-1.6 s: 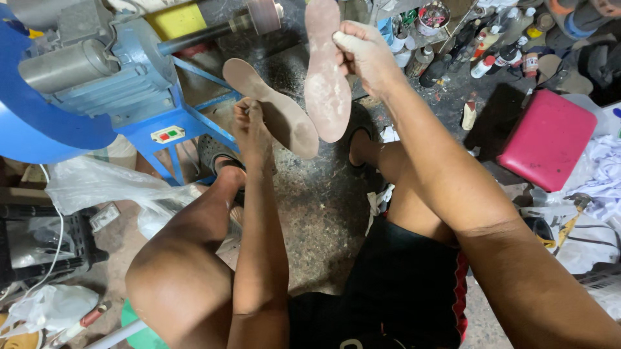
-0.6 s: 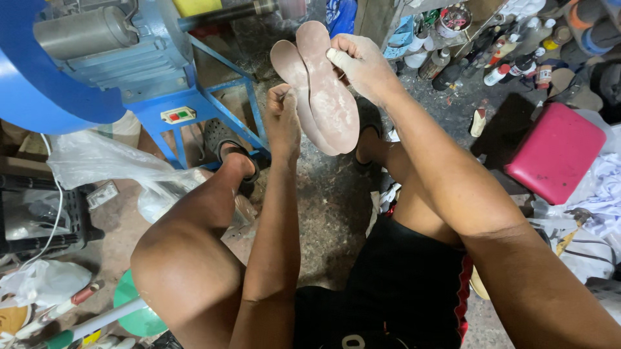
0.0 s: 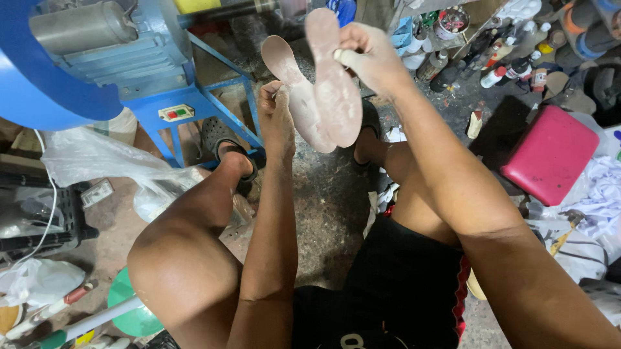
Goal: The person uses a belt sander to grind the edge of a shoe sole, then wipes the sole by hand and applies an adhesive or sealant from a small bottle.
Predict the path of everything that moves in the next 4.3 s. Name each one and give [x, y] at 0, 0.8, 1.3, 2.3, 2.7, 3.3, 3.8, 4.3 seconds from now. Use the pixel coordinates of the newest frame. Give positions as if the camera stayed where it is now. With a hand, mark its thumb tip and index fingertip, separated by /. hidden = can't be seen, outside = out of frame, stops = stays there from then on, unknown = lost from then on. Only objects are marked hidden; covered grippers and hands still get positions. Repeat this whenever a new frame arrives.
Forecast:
pinkish-brown shoe sole: [299, 95] [277, 111] [260, 121] [288, 95] [305, 79] [281, 97] [289, 100] [277, 108]
pinkish-brown shoe sole: [333, 80] [275, 108] [259, 118] [281, 91] [308, 81] hidden hidden hidden
left hand: [283, 89]/[285, 87] [242, 93]/[258, 78] [202, 115]/[209, 90] [257, 76]/[257, 60] [319, 99]/[322, 78] [204, 82]/[239, 53] [222, 63]/[248, 32] [222, 79]/[229, 48]
right hand: [336, 55]/[337, 51] [284, 123]/[289, 116] [288, 133]/[283, 125] [293, 103]/[317, 100] [330, 52]/[309, 79] [302, 111]/[284, 105] [305, 112]/[292, 108] [301, 132]/[286, 124]

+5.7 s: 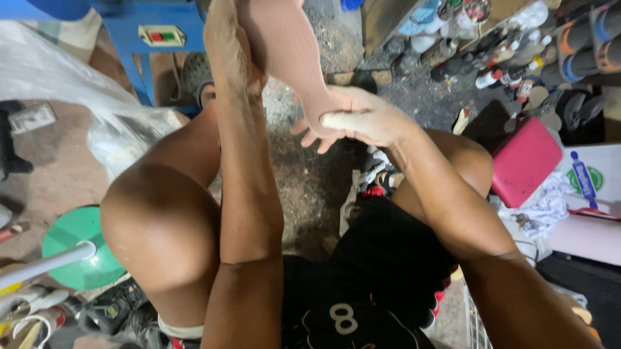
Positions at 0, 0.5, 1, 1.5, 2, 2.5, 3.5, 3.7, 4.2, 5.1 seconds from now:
pinkish-brown shoe sole: [293, 56] [316, 38] [330, 46] [320, 51] [313, 69] [360, 38] [385, 5] outside hidden [610, 257]
left hand: outside outside outside outside [140, 48]/[162, 40] [244, 12]/[264, 20] outside outside unknown
right hand: [322, 120]/[298, 103] [332, 63]/[309, 70] [345, 63]/[321, 68] [338, 59]/[318, 52] [328, 74]/[307, 73] [375, 45]/[349, 38] [384, 69]/[369, 62] [362, 104]/[356, 104] [476, 153]/[455, 144] [482, 274]/[475, 263]

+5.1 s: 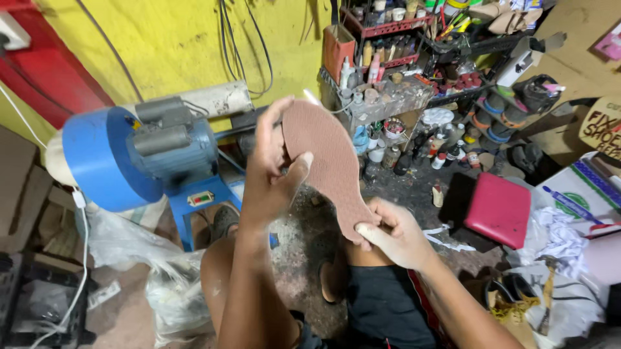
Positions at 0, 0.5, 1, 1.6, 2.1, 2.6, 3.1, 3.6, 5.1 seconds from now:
pinkish-brown shoe sole: [330, 170] [327, 177] [310, 173] [296, 165] [292, 163] [288, 172] [284, 161] [289, 168] [275, 179]
left hand: [308, 153]/[287, 98] [307, 155]/[292, 112] [288, 159]/[270, 124] [275, 150]/[247, 115] [272, 151]/[245, 113] [260, 154]/[234, 121] [258, 150]/[223, 118] [266, 155]/[231, 129] [251, 172]/[219, 156]
right hand: [362, 225]/[360, 224] [357, 227]/[357, 228] [346, 233]/[343, 223] [343, 224]/[340, 215] [346, 215]/[336, 211] [336, 223]/[328, 213] [339, 217]/[337, 206] [342, 215]/[339, 212] [327, 214]/[326, 205]

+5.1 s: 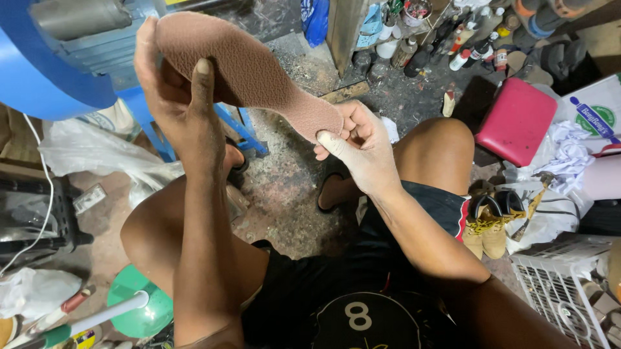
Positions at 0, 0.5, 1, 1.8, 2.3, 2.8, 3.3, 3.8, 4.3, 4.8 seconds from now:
pinkish-brown shoe sole: [248, 78] [252, 83] [235, 140] [278, 189] stops
pinkish-brown shoe sole: hidden [290, 83] [327, 93] [320, 123] [314, 106] [272, 57] [288, 64] [287, 65] [289, 58] [290, 53]
left hand: [208, 64]/[153, 32] [209, 73]/[173, 51] [220, 134]/[210, 121] [188, 132]/[190, 131] [202, 123]/[209, 122] [280, 52]/[290, 50] [294, 57]/[299, 55] [295, 54]/[302, 48] [298, 47]/[304, 44] [301, 48]/[308, 40]
right hand: [325, 135]/[324, 121] [325, 138]/[328, 97] [359, 69]/[353, 75] [333, 104]/[331, 103] [320, 88]/[315, 93] [279, 30]/[282, 33] [285, 29]/[294, 39] [286, 29]/[294, 37] [287, 21]/[298, 31] [290, 16]/[298, 26]

